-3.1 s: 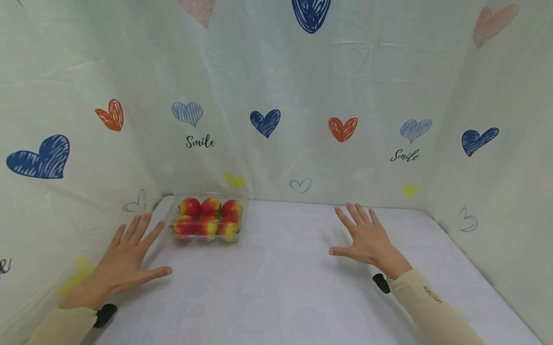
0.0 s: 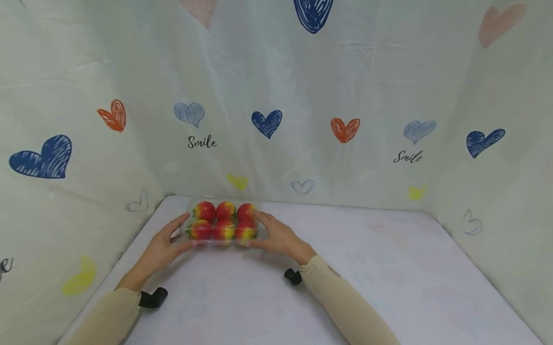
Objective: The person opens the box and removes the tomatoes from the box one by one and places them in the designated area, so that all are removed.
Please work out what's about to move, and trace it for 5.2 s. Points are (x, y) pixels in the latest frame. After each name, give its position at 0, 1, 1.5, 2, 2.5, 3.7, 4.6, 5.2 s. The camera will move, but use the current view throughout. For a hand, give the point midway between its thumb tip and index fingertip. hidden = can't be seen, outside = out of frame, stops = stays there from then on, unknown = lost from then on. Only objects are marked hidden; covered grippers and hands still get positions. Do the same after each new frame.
clear plastic tomato box: (224, 221) (249, 226) (259, 229) (267, 232) (275, 234) (288, 241) stops
left hand: (187, 230) (213, 238) (222, 241) (231, 246) (238, 249) (251, 254) (244, 253) (245, 254)
right hand: (245, 229) (273, 235) (284, 238) (294, 242) (303, 245) (317, 252) (270, 250) (252, 256)

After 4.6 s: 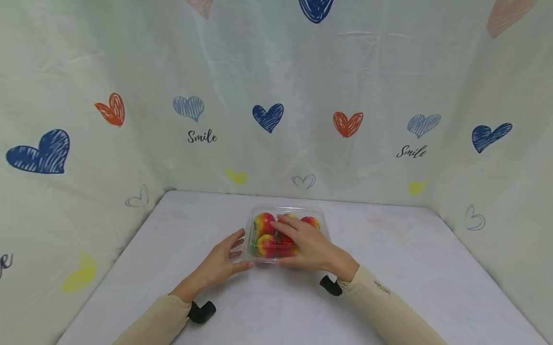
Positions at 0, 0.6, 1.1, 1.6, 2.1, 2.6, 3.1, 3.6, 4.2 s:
left hand: (245, 249) (246, 250) (246, 249) (246, 249) (247, 249) (247, 248) (247, 248) (248, 248) (264, 247)
right hand: (271, 246) (253, 252) (251, 250) (250, 250) (249, 250) (251, 249) (261, 252) (277, 251) (304, 249)

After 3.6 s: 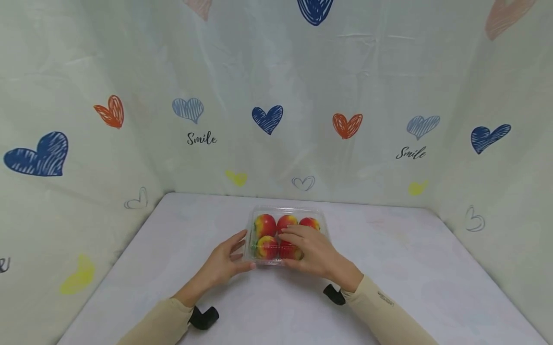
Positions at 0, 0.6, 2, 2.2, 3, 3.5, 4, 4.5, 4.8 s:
left hand: (248, 250) (264, 249) (319, 255) (322, 254) stops
right hand: (277, 253) (304, 251) (326, 256) stops

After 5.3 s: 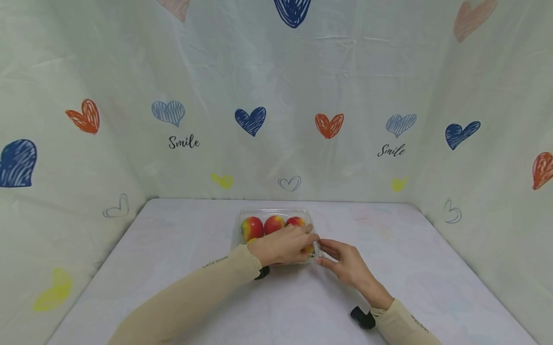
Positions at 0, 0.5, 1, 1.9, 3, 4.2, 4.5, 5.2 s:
left hand: (311, 253) (311, 251) (313, 252) (310, 253) (313, 251) (284, 249) (261, 247) (240, 241)
right hand: (315, 252) (317, 252) (318, 250) (315, 254) (318, 253) (314, 255) (314, 248) (310, 242)

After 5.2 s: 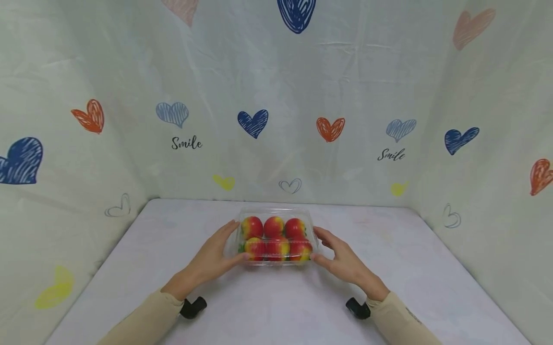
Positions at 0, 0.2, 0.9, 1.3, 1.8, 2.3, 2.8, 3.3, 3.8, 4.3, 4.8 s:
clear plastic tomato box: (276, 238) (275, 238) (275, 240) (277, 245) (278, 253) (279, 259) stops
left hand: (241, 242) (240, 242) (240, 247) (240, 253) (240, 262) (241, 269) (238, 256) (238, 233) (240, 211) (241, 198) (239, 194)
right hand: (310, 244) (310, 244) (308, 248) (310, 254) (314, 261) (317, 269) (321, 251) (322, 229) (320, 210) (319, 197) (314, 195)

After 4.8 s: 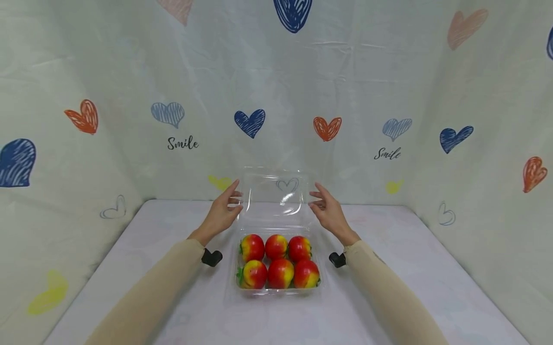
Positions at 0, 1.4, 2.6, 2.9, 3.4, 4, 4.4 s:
left hand: (236, 194) (240, 213) (235, 228) (233, 238) (234, 257) (237, 270) (237, 272)
right hand: (311, 195) (306, 212) (310, 227) (309, 235) (306, 245) (303, 253) (302, 254)

